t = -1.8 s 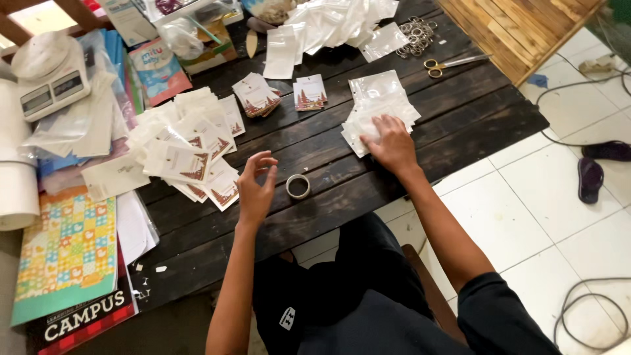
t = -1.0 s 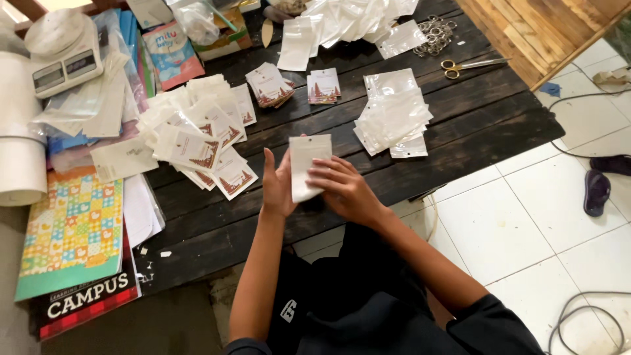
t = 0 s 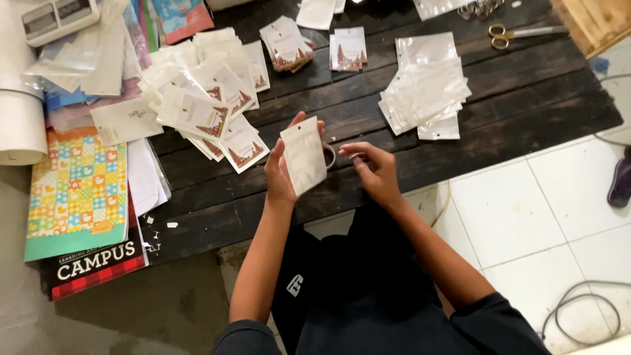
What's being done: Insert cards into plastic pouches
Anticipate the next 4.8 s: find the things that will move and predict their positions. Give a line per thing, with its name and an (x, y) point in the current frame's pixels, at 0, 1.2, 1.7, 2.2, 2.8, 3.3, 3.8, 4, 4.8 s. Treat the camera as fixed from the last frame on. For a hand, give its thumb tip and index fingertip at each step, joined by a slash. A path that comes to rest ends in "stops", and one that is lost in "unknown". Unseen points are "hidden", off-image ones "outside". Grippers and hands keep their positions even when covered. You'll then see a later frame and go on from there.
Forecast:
clear plastic pouch: (304, 156) (315, 172) (317, 178) (319, 189) (319, 189) (308, 195) (319, 193) (314, 185) (283, 179)
printed card with red border: (347, 52) (347, 52) (347, 52) (347, 52) (347, 52) (347, 52) (347, 52) (347, 52) (346, 94)
left hand: (279, 141)/(303, 114) (283, 157)/(301, 126) (290, 165)/(309, 129) (309, 166)/(320, 134) (309, 173)/(335, 139) (312, 171)/(344, 167) (329, 175)/(346, 174) (311, 166)/(340, 158) (249, 158)/(297, 145)
right hand: (356, 158)/(342, 147) (347, 157)/(337, 156) (332, 157)/(330, 131) (328, 181)/(322, 174) (326, 178)/(317, 184) (326, 179)/(323, 190) (338, 186)/(338, 197) (344, 158)/(325, 156) (340, 92)/(345, 70)

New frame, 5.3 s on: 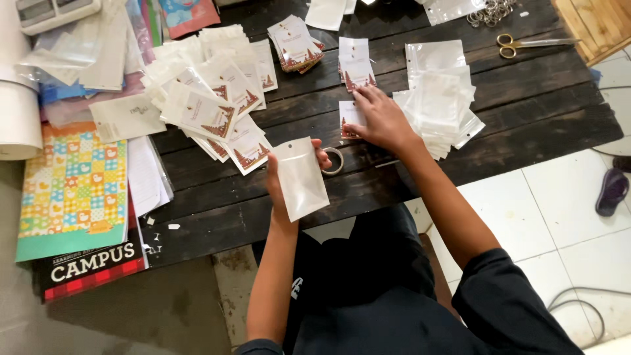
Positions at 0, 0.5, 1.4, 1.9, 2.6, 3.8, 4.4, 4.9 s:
clear plastic pouch: (300, 178) (300, 185) (309, 194) (316, 200) (318, 199) (321, 198) (320, 194) (299, 161)
printed card with red border: (355, 119) (356, 119) (335, 143) (344, 156) (346, 152) (347, 156) (348, 160) (345, 136)
left hand: (266, 155)/(319, 142) (271, 158)/(329, 156) (288, 165)/(345, 168) (300, 179)/(352, 179) (303, 176)/(351, 180) (311, 178)/(355, 180) (327, 167)/(358, 175) (324, 129)/(336, 159)
right hand: (346, 129)/(351, 94) (357, 136)/(358, 99) (353, 130)/(360, 138) (365, 135)/(361, 140) (368, 130)/(364, 134) (357, 158)/(359, 152) (349, 166)/(339, 169) (346, 140)/(330, 137)

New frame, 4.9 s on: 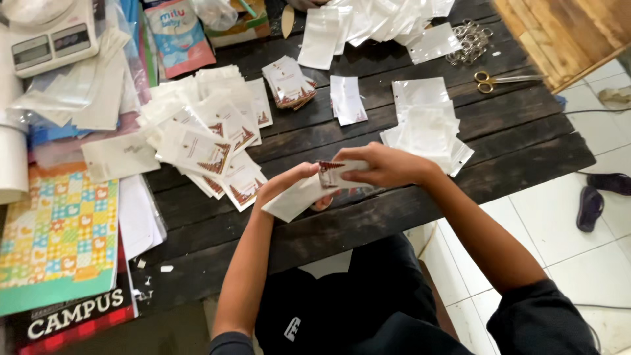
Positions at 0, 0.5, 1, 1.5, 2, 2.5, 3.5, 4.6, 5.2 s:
clear plastic pouch: (298, 197) (297, 204) (287, 205) (296, 184) (282, 145) (282, 143) (282, 146) (282, 145) (290, 138)
printed card with red border: (343, 174) (337, 180) (340, 197) (346, 190) (333, 189) (324, 194) (327, 186) (317, 183) (310, 164)
left hand: (321, 165)/(334, 193) (327, 178)/(333, 197) (317, 167)/(331, 213) (307, 183)/(327, 194) (288, 171)/(315, 139) (275, 158)/(314, 142) (278, 168)/(316, 142) (294, 173)/(322, 149) (309, 164)/(332, 144)
right hand: (342, 175)/(327, 172) (330, 183)/(313, 177) (325, 201)/(323, 198) (326, 186)/(335, 195) (319, 182)/(324, 184) (314, 193)/(317, 192) (320, 183)/(317, 182) (311, 179)/(311, 179) (317, 165)/(320, 162)

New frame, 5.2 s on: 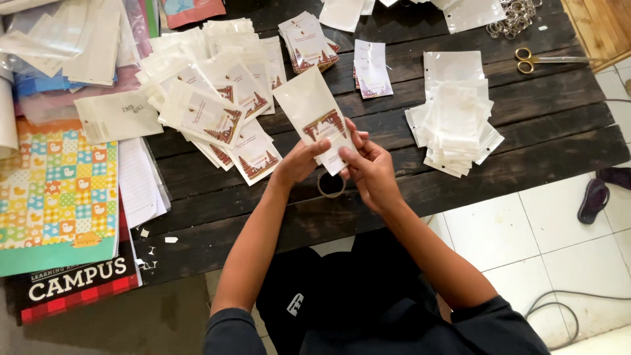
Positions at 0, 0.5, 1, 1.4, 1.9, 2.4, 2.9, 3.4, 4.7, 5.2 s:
clear plastic pouch: (311, 110) (321, 115) (333, 115) (322, 99) (220, 78) (231, 90) stops
printed card with red border: (330, 141) (325, 122) (331, 103) (322, 92) (213, 74) (224, 86) stops
clear plastic pouch: hidden hidden hidden hidden hidden (460, 113) (482, 119) (312, 114) (331, 180) (330, 178)
plastic pouch with card inside: (201, 114) (201, 114) (201, 114) (201, 114) (205, 136) (216, 152) stops
left hand: (333, 142)/(358, 120) (333, 138)/(360, 127) (359, 143)/(359, 155) (334, 141)/(333, 146) (269, 94)/(279, 81) (290, 102)/(290, 111) (298, 105)/(302, 110) (307, 106)/(322, 95) (336, 135)/(360, 158) (322, 131)/(356, 149)
right hand: (340, 143)/(342, 140) (337, 151)/(348, 159) (341, 137)/(352, 145) (370, 145)/(365, 143) (369, 155)/(363, 152) (433, 140)/(471, 123) (499, 114)/(491, 121) (313, 151)/(311, 147) (357, 147)/(354, 158) (350, 146)/(345, 154)

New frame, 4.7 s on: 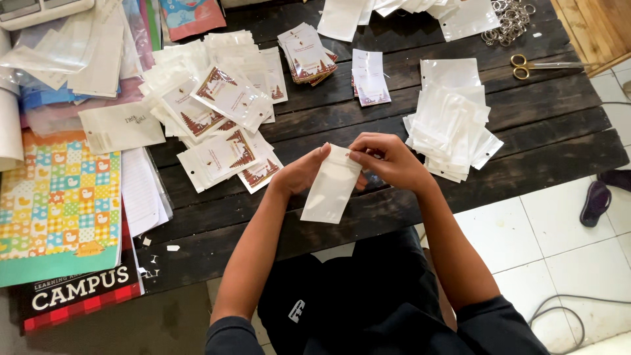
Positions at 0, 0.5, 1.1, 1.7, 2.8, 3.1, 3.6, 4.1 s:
clear plastic pouch: (331, 184) (330, 182) (322, 171) (320, 125) (333, 123) (325, 114) (312, 110) (344, 105)
left hand: (336, 140)/(359, 162) (322, 136)/(355, 153) (316, 130)/(345, 148) (341, 140)/(331, 150) (320, 140)/(316, 151) (335, 146)/(329, 157) (327, 141)/(322, 154) (336, 137)/(318, 150)
right hand: (356, 151)/(353, 162) (349, 150)/(344, 159) (352, 159)/(353, 159) (337, 143)/(344, 150) (346, 146)/(354, 154) (340, 140)/(348, 135) (334, 139)/(337, 132) (344, 116)/(348, 133)

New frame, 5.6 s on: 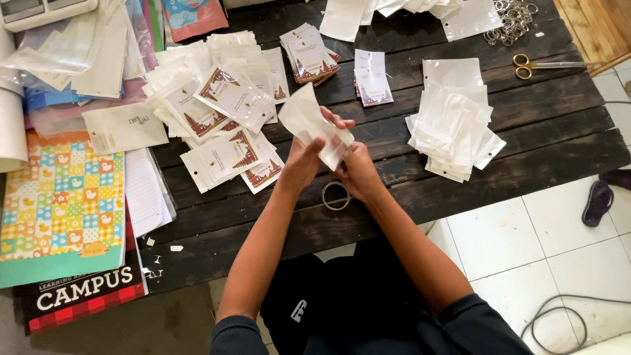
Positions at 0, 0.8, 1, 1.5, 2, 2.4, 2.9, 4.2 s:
clear plastic pouch: (315, 125) (280, 114) (278, 117) (274, 127) (277, 162) (294, 171) (307, 180) (304, 183)
printed card with red border: (374, 81) (372, 87) (378, 107) (376, 134) (353, 177) (356, 181) (364, 177) (360, 177)
left hand: (321, 142)/(331, 113) (250, 115)/(291, 103) (249, 111)/(286, 101) (252, 130)/(281, 108) (285, 173)/(276, 143) (306, 182)/(294, 153) (341, 194)/(327, 158) (336, 208)/(304, 158)
right hand: (332, 136)/(331, 155) (360, 108)/(374, 78) (370, 120)/(383, 85) (387, 123)/(389, 121) (359, 163)/(360, 160) (357, 167)/(357, 164) (366, 162)/(364, 160) (375, 165)/(377, 165)

